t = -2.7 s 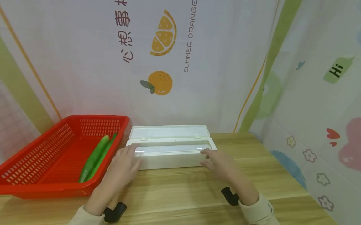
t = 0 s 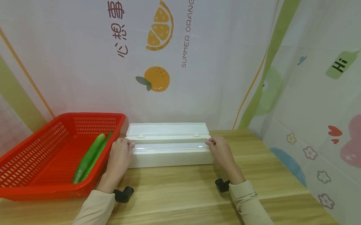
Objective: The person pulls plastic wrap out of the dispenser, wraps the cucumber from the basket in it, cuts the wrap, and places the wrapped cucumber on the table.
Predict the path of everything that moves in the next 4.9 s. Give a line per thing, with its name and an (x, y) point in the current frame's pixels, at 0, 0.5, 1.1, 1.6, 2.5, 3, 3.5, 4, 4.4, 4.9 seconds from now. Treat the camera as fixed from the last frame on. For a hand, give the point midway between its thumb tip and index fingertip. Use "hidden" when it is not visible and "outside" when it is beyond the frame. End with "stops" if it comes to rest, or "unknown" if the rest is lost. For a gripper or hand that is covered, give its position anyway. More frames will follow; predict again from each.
clear plastic wrap sheet: (170, 146) (170, 145) (170, 143) (171, 140) (170, 138) (170, 137) (171, 135) stops
left hand: (129, 145) (129, 143) (128, 138) (127, 134) (126, 129) (124, 126) (123, 124) (120, 122) (119, 120) (118, 118)
right hand: (204, 143) (204, 140) (206, 136) (208, 132) (211, 129) (213, 127) (215, 125) (218, 123) (220, 122) (222, 119)

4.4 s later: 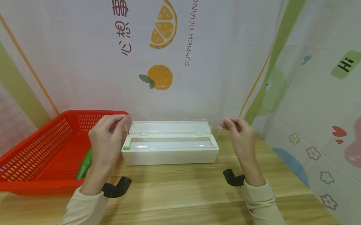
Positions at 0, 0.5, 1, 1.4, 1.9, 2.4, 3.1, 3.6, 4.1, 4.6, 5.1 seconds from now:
clear plastic wrap sheet: (173, 133) (173, 132) (174, 132) (174, 132) (177, 133) (181, 141) (176, 164) (173, 178) (172, 181) stops
left hand: (123, 118) (121, 116) (120, 114) (122, 115) (132, 119) (138, 140) (121, 179) (119, 211) (121, 219) (122, 220) (124, 220)
right hand: (223, 121) (225, 119) (228, 118) (229, 117) (230, 118) (233, 130) (231, 170) (221, 191) (216, 201) (211, 205) (212, 208)

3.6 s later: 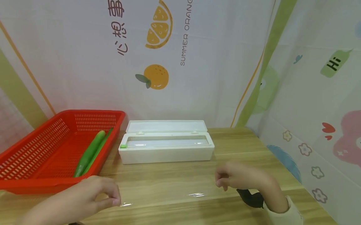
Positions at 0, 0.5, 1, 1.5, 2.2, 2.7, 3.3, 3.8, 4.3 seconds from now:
clear plastic wrap sheet: (168, 174) (167, 178) stops
left hand: (115, 207) (118, 215) (120, 216) (121, 216) (120, 219) (125, 200) (115, 162) (101, 133) (92, 116)
right hand: (216, 186) (211, 196) (206, 201) (207, 203) (207, 206) (194, 195) (139, 184) (88, 192) (86, 191)

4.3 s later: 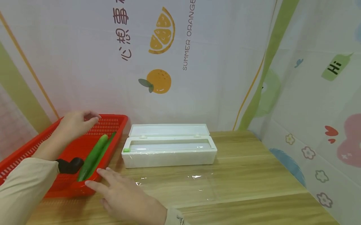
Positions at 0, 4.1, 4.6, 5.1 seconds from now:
green cucumber: (93, 157) hidden hidden (92, 135)

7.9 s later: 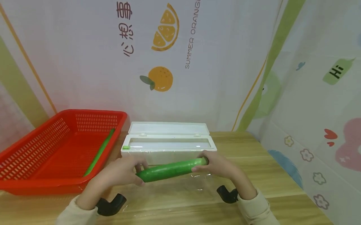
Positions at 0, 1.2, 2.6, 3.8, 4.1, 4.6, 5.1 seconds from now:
clear plastic wrap sheet: (169, 185) (169, 185) (171, 177) (172, 173) stops
green cucumber: (170, 170) (173, 188) (172, 192) (172, 189) stops
left hand: (144, 180) (150, 191) (151, 193) (153, 195) (153, 189) (154, 185) (153, 185)
right hand: (192, 166) (199, 189) (189, 207) (187, 186) (187, 182) (199, 191) (203, 185)

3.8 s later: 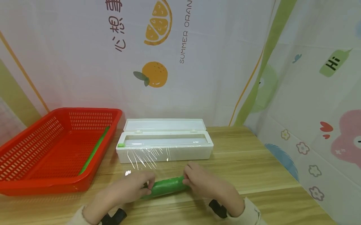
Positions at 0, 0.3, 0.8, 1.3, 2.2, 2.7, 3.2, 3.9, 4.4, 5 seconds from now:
left hand: (148, 192) (149, 186) (149, 183) (149, 182) (149, 181) (148, 181) (149, 181) (149, 180) (149, 178) (138, 177)
right hand: (183, 182) (183, 178) (195, 187) (199, 181) (205, 171) (203, 165) (202, 168) (203, 169) (189, 181) (189, 183)

